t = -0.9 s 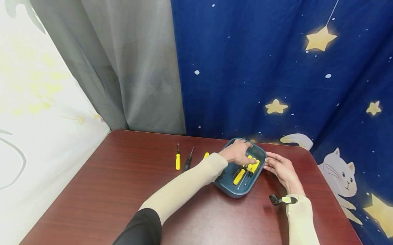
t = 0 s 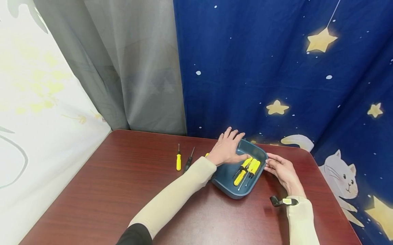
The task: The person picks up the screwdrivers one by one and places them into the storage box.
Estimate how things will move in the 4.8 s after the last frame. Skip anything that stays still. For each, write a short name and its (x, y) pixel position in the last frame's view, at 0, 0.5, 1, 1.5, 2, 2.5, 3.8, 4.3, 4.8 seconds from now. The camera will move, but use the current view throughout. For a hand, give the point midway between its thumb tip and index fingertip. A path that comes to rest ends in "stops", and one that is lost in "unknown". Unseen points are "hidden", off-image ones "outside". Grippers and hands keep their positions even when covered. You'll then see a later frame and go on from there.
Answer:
left hand: (244, 145) (233, 141) unknown

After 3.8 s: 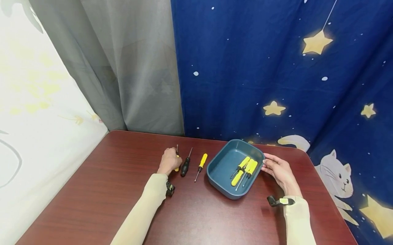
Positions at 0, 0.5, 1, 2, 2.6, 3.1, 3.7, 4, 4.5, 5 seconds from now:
yellow screwdriver with black collar: (177, 159) (178, 157) (179, 155) (191, 153) (200, 151) (208, 151) (217, 153) (220, 152) (224, 155) (228, 155)
left hand: (175, 159) (175, 153) (177, 151) (190, 149) (199, 149) (207, 150) (216, 151) (220, 151) (223, 153) (227, 153)

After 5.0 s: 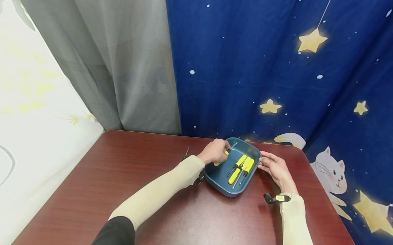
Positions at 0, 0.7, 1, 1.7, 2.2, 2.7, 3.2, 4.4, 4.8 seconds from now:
yellow screwdriver with black collar: (225, 154) (225, 161) (227, 163) (229, 166) stops
left hand: (224, 152) (227, 157) (226, 159) (229, 163) (230, 164) (231, 165) (231, 164) (235, 146) (226, 137)

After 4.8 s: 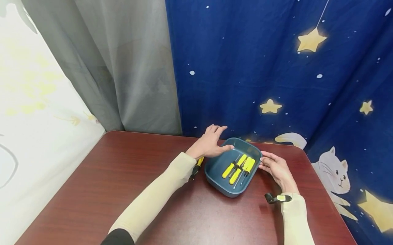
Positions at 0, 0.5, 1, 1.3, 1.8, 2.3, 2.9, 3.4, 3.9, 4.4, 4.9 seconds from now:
black screwdriver: (185, 161) (185, 161) (185, 161) (185, 161) (186, 159) (185, 159) (185, 159) (186, 158) (186, 154) (190, 151) (196, 150)
left hand: (226, 137) (208, 135) (192, 139) (186, 145) (184, 156) (183, 161) (183, 161) (182, 160) (183, 155) (187, 152) (194, 151)

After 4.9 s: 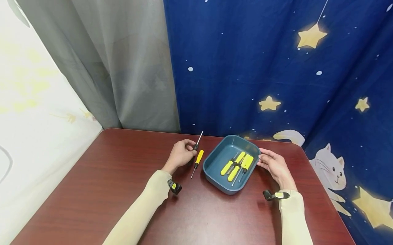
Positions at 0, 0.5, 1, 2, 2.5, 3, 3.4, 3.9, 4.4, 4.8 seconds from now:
black screwdriver: (195, 148) (202, 146) (208, 146) (222, 149) (227, 151) (229, 152) (232, 152) (234, 154) (233, 155) (226, 162)
left hand: (192, 149) (199, 147) (206, 147) (220, 150) (221, 155) (224, 155) (227, 155) (229, 156) stops

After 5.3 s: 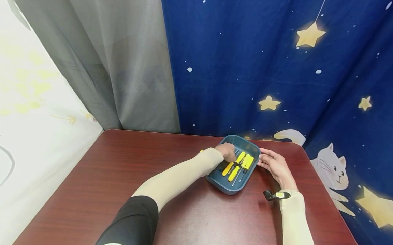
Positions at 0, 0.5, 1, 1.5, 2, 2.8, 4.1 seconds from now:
yellow screwdriver with black collar: (201, 151) (201, 151) (201, 151) (201, 151) (201, 151) (201, 151) (198, 162)
left hand: (229, 158) (234, 153) (237, 142) (228, 130) (217, 129) (203, 140) (197, 157)

